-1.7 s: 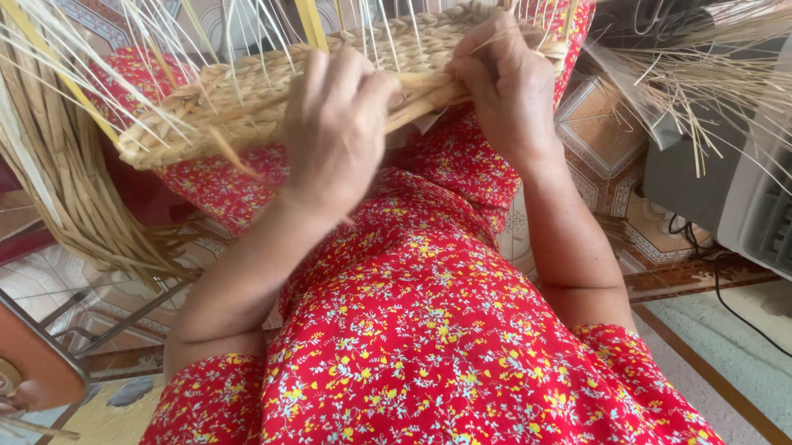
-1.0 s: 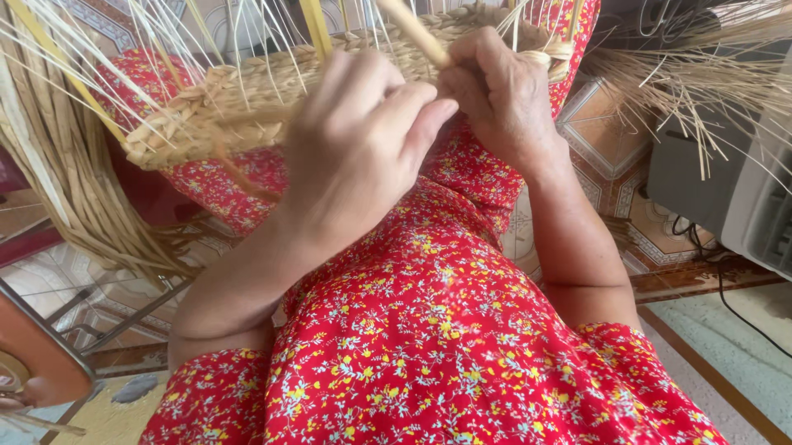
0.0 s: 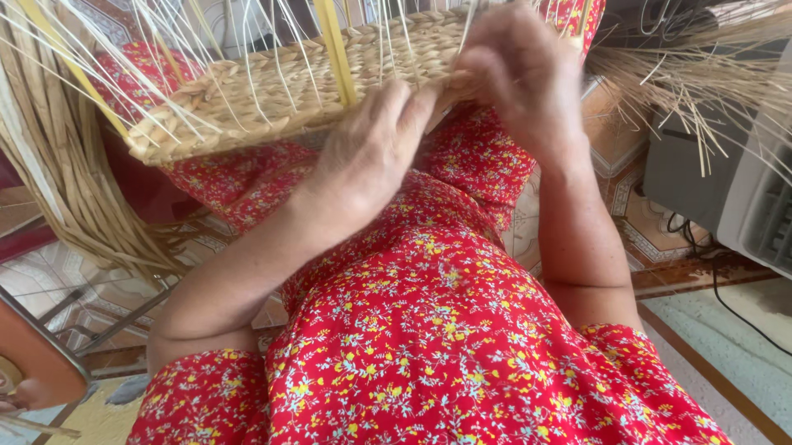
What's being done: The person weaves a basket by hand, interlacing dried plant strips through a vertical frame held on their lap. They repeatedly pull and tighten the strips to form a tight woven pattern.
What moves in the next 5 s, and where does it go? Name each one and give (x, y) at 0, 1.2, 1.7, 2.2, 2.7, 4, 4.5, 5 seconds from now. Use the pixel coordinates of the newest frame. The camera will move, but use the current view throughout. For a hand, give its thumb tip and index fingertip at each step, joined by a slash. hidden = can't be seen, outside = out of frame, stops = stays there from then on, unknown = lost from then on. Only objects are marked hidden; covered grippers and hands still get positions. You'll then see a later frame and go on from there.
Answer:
dried plant strip with orange tip: (346, 121) (302, 93) (256, 124) (204, 111) (242, 118) (296, 122) (374, 19) (289, 134)
pale dried plant strip: hidden (417, 99) (385, 127) (372, 102) (415, 32) hidden hidden (363, 138)
left hand: (416, 142)/(426, 80) (412, 17)/(432, 20) (371, 111)/(354, 94) (372, 102)/(349, 90) (412, 69)/(401, 82) (312, 126)/(314, 121) (391, 35)/(401, 50) (338, 130)/(315, 113)
right hand: (465, 57)/(474, 58) (451, 63)/(449, 54) (432, 71)/(444, 71) (406, 98)/(408, 78) (436, 71)/(439, 67) (389, 108)/(390, 82) (417, 72)/(421, 66) (409, 85)/(405, 80)

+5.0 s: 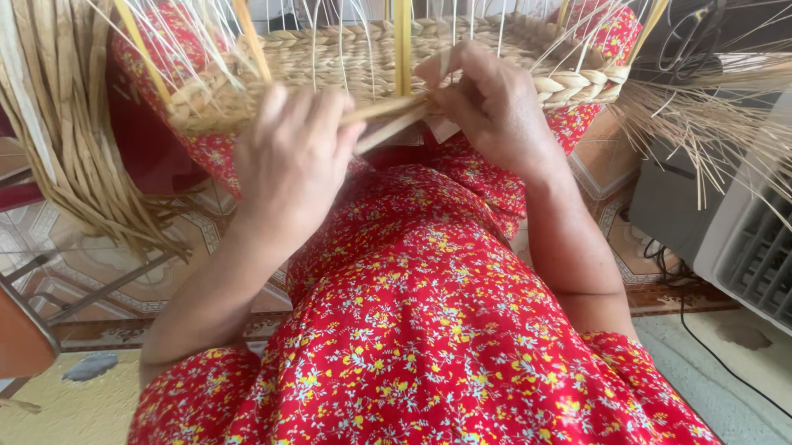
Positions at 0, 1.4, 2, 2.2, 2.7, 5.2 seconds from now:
woven basket with upright spokes: (396, 68) (401, 66) (394, 69) (387, 67) (388, 72) (416, 52)
dried plant strip with orange tip: (316, 117) (373, 159) (369, 131) (366, 111) (418, 37) (296, 118)
pale dried plant strip: (386, 131) (396, 21) hidden hidden hidden (371, 115)
left hand: (365, 119)/(345, 99) (395, 50)/(403, 5) (372, 162)/(341, 147) (375, 107)/(374, 93) (399, 59)/(405, 69) (86, 142)/(58, 103)
right hand: (439, 83)/(436, 77) (422, 73)/(425, 81) (455, 49)/(440, 39) (422, 91)/(413, 60) (413, 80)/(418, 66) (496, 142)/(485, 126)

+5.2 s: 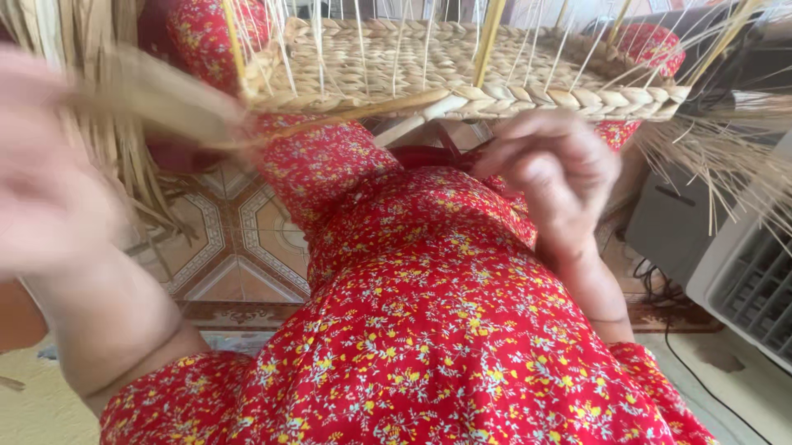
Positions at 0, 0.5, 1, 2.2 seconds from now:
wide tan dried plant strip: (161, 101) (373, 161) (364, 114) (357, 132)
left hand: (161, 117)/(143, 77) (405, 186)/(402, 150) (418, 120)/(422, 97) (424, 120)/(422, 89)
right hand: (528, 157)/(517, 141) (459, 178)/(479, 162) (455, 76)/(465, 68) (454, 64)/(459, 64)

